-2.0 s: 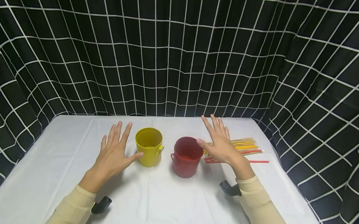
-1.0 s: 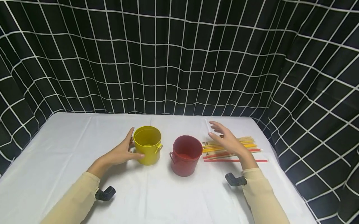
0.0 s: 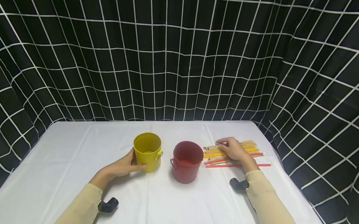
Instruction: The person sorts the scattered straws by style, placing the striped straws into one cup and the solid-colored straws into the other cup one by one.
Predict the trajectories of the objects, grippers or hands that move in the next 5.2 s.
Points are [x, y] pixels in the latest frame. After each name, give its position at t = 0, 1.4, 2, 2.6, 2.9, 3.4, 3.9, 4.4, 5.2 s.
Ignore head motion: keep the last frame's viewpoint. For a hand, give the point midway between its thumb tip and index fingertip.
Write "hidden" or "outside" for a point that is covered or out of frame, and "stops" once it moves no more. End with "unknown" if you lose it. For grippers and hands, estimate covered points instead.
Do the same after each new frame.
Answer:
brown paper-wrapped straw: [229, 144] [231, 140] [226, 133] [220, 128] [220, 126] [226, 118] [220, 117] [194, 118] [174, 134]
right hand: [221, 140] [224, 136] [225, 127] [227, 123] [230, 120] [240, 113] [235, 112] [213, 113] [191, 127]

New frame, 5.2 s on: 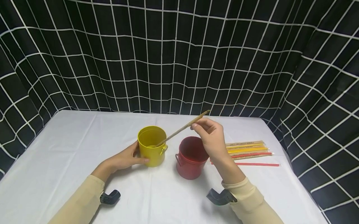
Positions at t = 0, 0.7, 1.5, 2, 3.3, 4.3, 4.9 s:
brown paper-wrapped straw: [181, 129] [168, 134] stops
brown paper-wrapped straw: [238, 143] [238, 143] [238, 143] [238, 143] [239, 139] [239, 117] [236, 120]
right hand: [199, 123] [208, 117] [234, 124] [233, 134] [234, 136] [240, 115] [238, 116]

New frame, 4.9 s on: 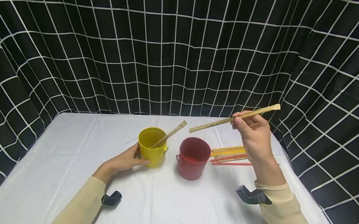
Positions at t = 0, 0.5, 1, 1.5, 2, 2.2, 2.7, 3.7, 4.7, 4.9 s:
brown paper-wrapped straw: [234, 119] [218, 126] [192, 128] [186, 131] [177, 134] [170, 140] stops
right hand: [237, 116] [223, 122] [201, 124] [196, 125] [196, 126] [197, 124] [203, 121] [230, 124] [233, 141] [233, 143]

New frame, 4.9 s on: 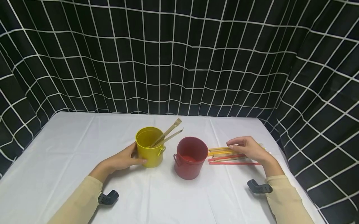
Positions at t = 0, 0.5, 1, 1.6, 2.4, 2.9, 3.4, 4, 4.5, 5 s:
brown paper-wrapped straw: hidden [232, 149] [237, 151] [239, 151] [242, 146] [240, 143] [236, 138] [237, 128] [242, 118] [233, 116]
right hand: [231, 143] [233, 146] [235, 147] [236, 148] [237, 143] [235, 140] [234, 135] [237, 127] [240, 119] [230, 118]

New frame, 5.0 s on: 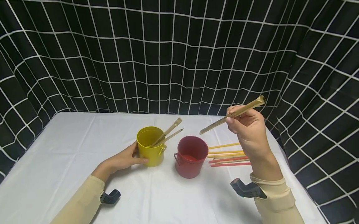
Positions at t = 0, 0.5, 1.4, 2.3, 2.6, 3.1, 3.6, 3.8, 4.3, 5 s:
brown paper-wrapped straw: [232, 116] [225, 114] [182, 129] [183, 126] [180, 128] [182, 125] [177, 128] [177, 129] [171, 135] [169, 135]
right hand: [230, 117] [221, 115] [188, 125] [191, 121] [187, 124] [187, 122] [185, 125] [185, 125] [193, 119] [221, 125]

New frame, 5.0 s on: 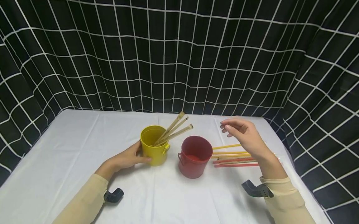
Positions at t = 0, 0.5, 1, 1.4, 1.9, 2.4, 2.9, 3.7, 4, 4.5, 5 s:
brown paper-wrapped straw: [243, 157] [243, 157] [243, 157] [243, 157] [243, 157] [243, 158] [243, 158] [247, 152] [246, 143] [244, 140] [236, 146]
right hand: [226, 125] [230, 143] [235, 151] [236, 154] [237, 154] [238, 155] [237, 155] [239, 149] [239, 139] [242, 130] [240, 131]

